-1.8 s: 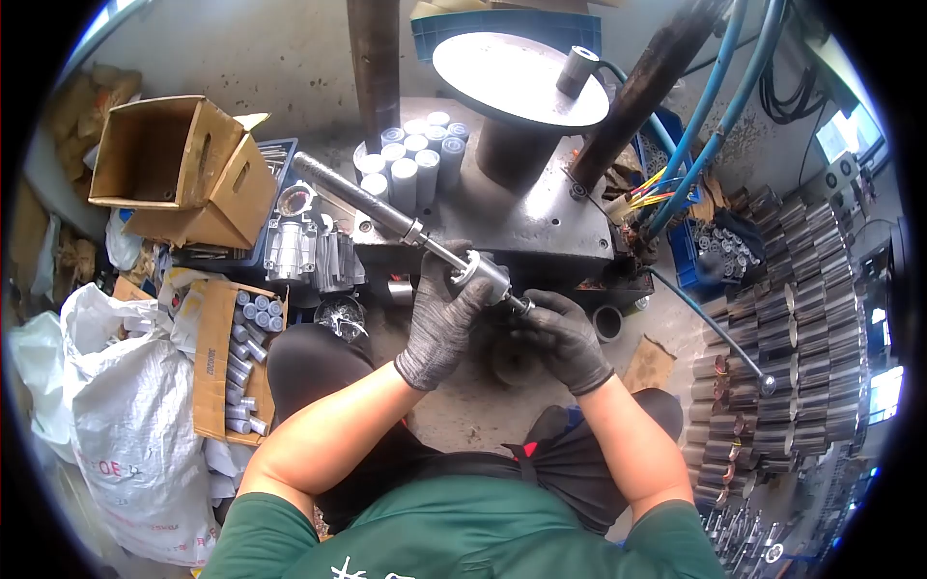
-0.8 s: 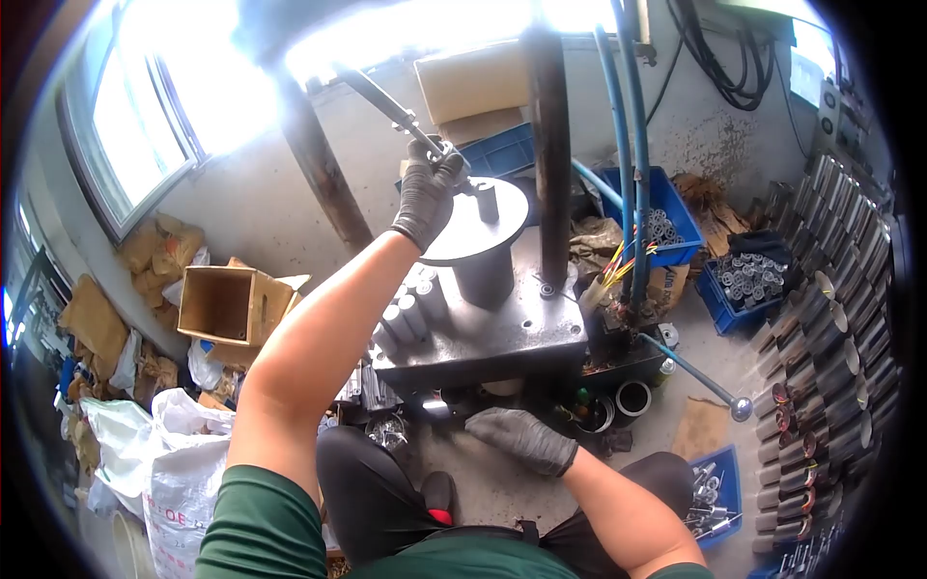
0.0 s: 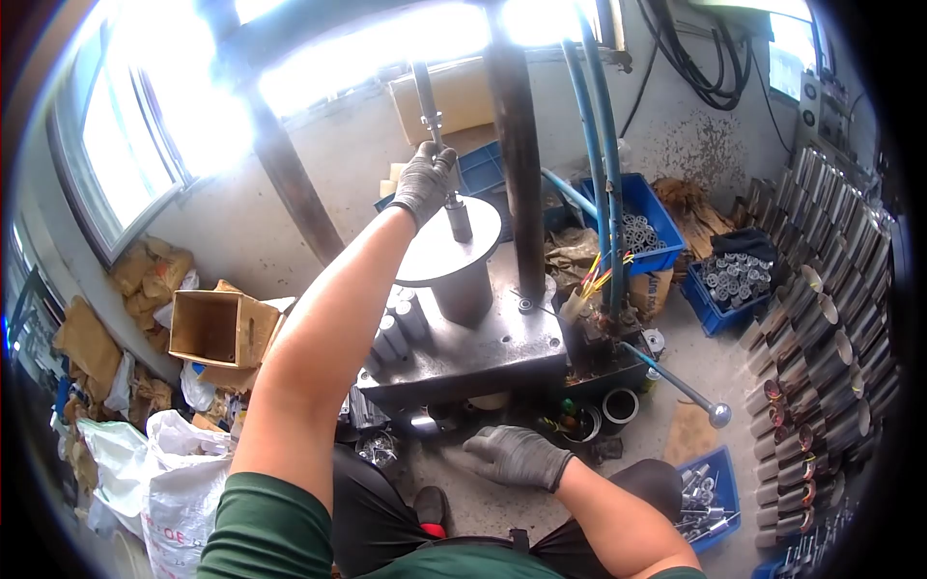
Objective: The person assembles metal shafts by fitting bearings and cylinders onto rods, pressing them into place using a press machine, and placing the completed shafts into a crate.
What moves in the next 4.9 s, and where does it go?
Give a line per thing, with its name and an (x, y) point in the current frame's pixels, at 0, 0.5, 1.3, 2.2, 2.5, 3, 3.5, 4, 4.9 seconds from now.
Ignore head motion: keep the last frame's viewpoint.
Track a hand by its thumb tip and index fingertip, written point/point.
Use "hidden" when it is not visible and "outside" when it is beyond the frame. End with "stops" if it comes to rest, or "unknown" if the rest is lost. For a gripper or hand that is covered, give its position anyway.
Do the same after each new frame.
blue press lever with ball knob: (671, 376) (653, 369) (656, 393) (657, 385) (659, 387) (655, 386) stops
right hand: (472, 463)/(470, 449) (641, 386)/(646, 376) (645, 473)/(663, 472) (660, 443)/(655, 425) (660, 451)/(657, 441) (659, 453)/(654, 441) (660, 455)/(656, 443) (661, 449)/(656, 438) (663, 436)/(656, 424)

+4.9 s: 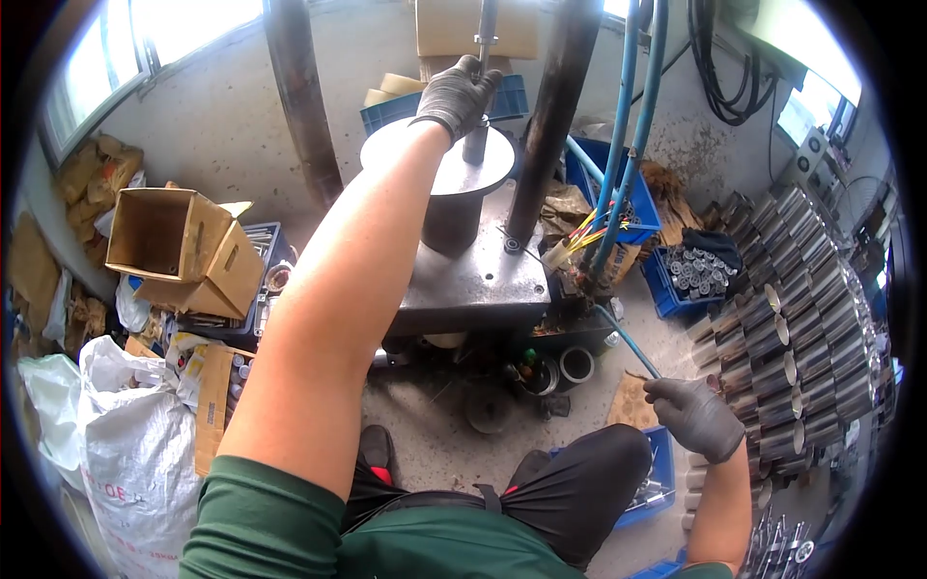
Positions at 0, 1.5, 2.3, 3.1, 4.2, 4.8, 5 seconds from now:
steel rotor shaft: (481, 80) (471, 67) (449, 354) (485, 437) (615, 578) outside hidden
long steel pressing sleeve: (487, 16) outside (421, 272) (416, 261) stops
blue press lever with ball knob: (636, 350) (651, 272) (649, 342) stops
left hand: (501, 73)/(477, 73) (491, 72)/(478, 62) (447, 327)/(451, 333) (469, 405)/(472, 400) (434, 433)/(437, 416) (433, 436)/(434, 423) (438, 439)/(440, 421)
right hand: (660, 403)/(650, 391) (696, 193)/(695, 174) (696, 344)/(700, 331) (497, 414)/(477, 425) (629, 572)/(622, 575) outside (618, 569)/(625, 568)

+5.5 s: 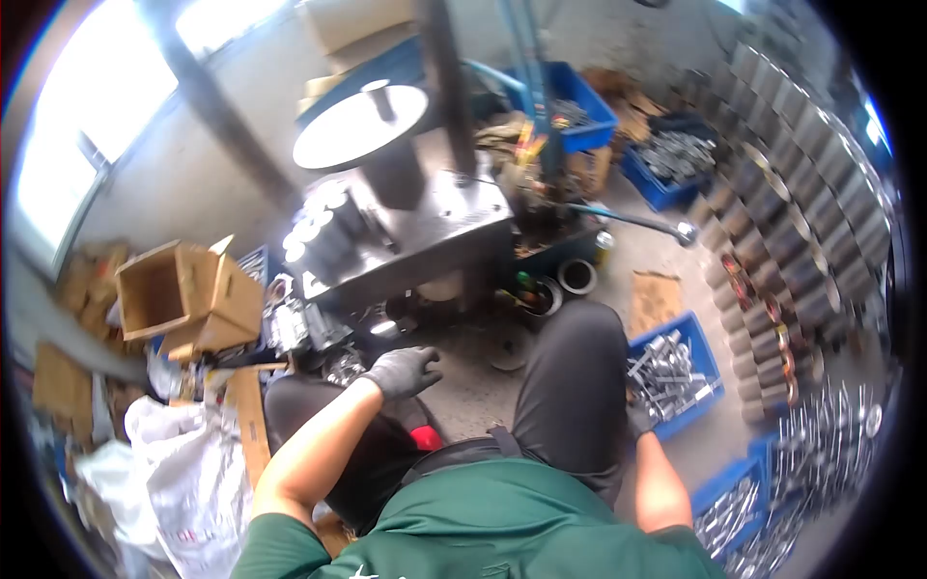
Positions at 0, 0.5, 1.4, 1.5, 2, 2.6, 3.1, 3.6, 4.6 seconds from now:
translucent plastic bearing tube: hidden hidden (296, 268) (289, 266) (371, 266) (401, 272) (383, 252) (461, 166) (384, 230)
stack of steel bearings: hidden hidden (301, 269) (295, 267) (384, 269) (419, 276) (404, 254) (467, 167) (467, 188)
left hand: (441, 375)/(433, 358) (379, 254)/(369, 240) (291, 254)/(285, 263) (292, 249)/(281, 257) (359, 252)/(346, 228) (396, 251)/(399, 254) (356, 223)/(363, 237) (381, 224)/(395, 237) (347, 227)/(372, 226)
right hand: (620, 404)/(619, 401) (642, 303)/(644, 296) (428, 316)/(424, 303) (425, 315)/(421, 302) (389, 288)/(386, 249) (397, 299)/(388, 286) (395, 242)/(389, 247) (454, 165)/(469, 139) (383, 231)/(393, 211)

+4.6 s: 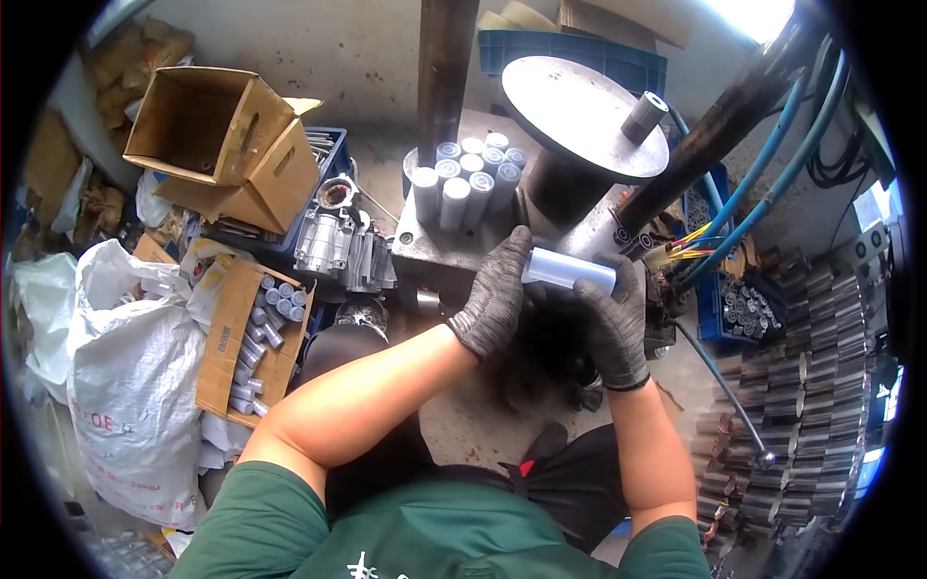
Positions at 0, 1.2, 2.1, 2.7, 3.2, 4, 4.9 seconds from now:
translucent plastic bearing tube: (569, 271) (571, 303) hidden hidden hidden hidden hidden
white woven sack with red print: (133, 384) (133, 384) (133, 384) (116, 393) (124, 397) (121, 388) (114, 386)
left hand: (526, 230)/(547, 244) (565, 318)/(562, 255) (135, 292)/(135, 269) (142, 309)/(139, 295) (219, 301)/(211, 284) (156, 294)/(154, 288) (163, 289)/(161, 282)
right hand: (581, 282)/(591, 257) (604, 286)/(556, 295) (580, 357)/(576, 341) (589, 354)/(585, 341) (618, 385)/(613, 375) (630, 385)/(626, 384) (630, 382)/(626, 378)

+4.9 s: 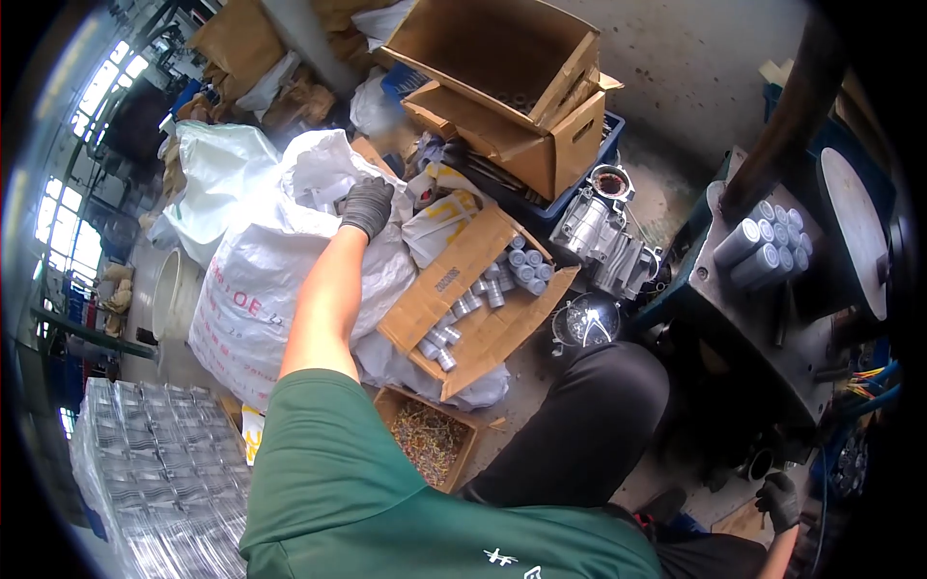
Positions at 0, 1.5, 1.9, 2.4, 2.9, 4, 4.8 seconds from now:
white woven sack with red print: (282, 275) (307, 267) (187, 300) (165, 322) (191, 337) (378, 291) (378, 291)
left hand: (385, 201)/(383, 192) (300, 202)/(299, 199) (102, 195)/(104, 196) (53, 251)/(56, 250) (130, 257)/(129, 237) (758, 408)/(772, 384) (739, 438)/(741, 428)
right hand: (768, 484)/(766, 479) (770, 479)/(768, 474) (772, 456)/(769, 453) (779, 455)/(775, 451) (775, 461)/(770, 452) (771, 471)/(766, 464) outside

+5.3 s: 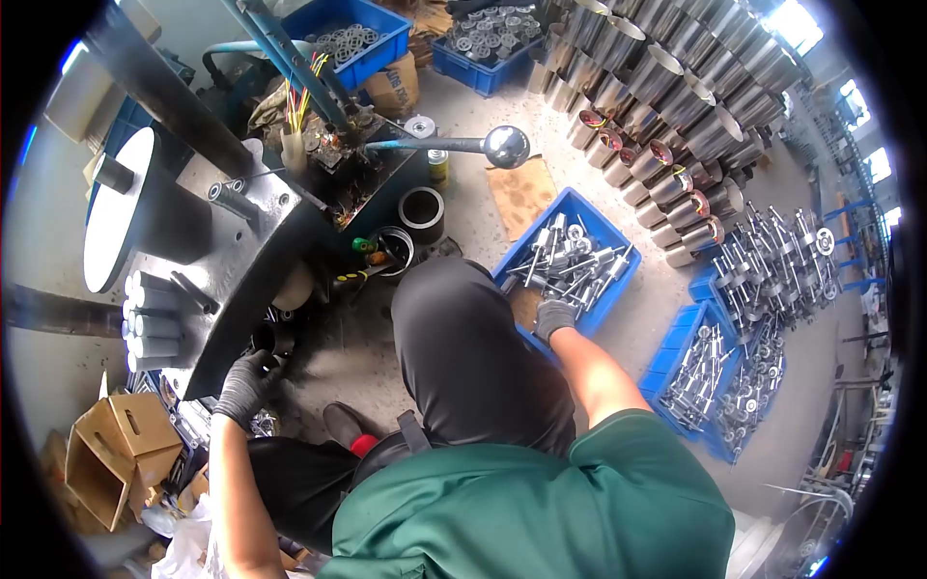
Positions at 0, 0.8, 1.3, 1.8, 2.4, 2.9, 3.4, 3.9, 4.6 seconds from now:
steel rotor shaft: (550, 301) (562, 290) (213, 354) (215, 356) (220, 355) (227, 361) (230, 367) (237, 370) (244, 377)
small steel bearing: hidden hidden (116, 268) (196, 205) (172, 274) (177, 294) (199, 302) (203, 305) (205, 340)
left hand: (279, 374)/(274, 368) (268, 353)/(272, 334) (189, 351)/(214, 309) (194, 347)/(215, 325) (210, 347)/(231, 330) (229, 358)/(231, 338) (237, 366)/(230, 345) (242, 365)/(240, 347) (248, 371)/(250, 355)
right hand: (542, 318)/(543, 311) (555, 294)/(562, 271) (183, 345)/(143, 308) (217, 207)/(206, 198) (196, 268)/(193, 267) (196, 285)/(194, 271) (227, 298)/(219, 284) (231, 310)/(221, 292) (242, 346)/(229, 324)

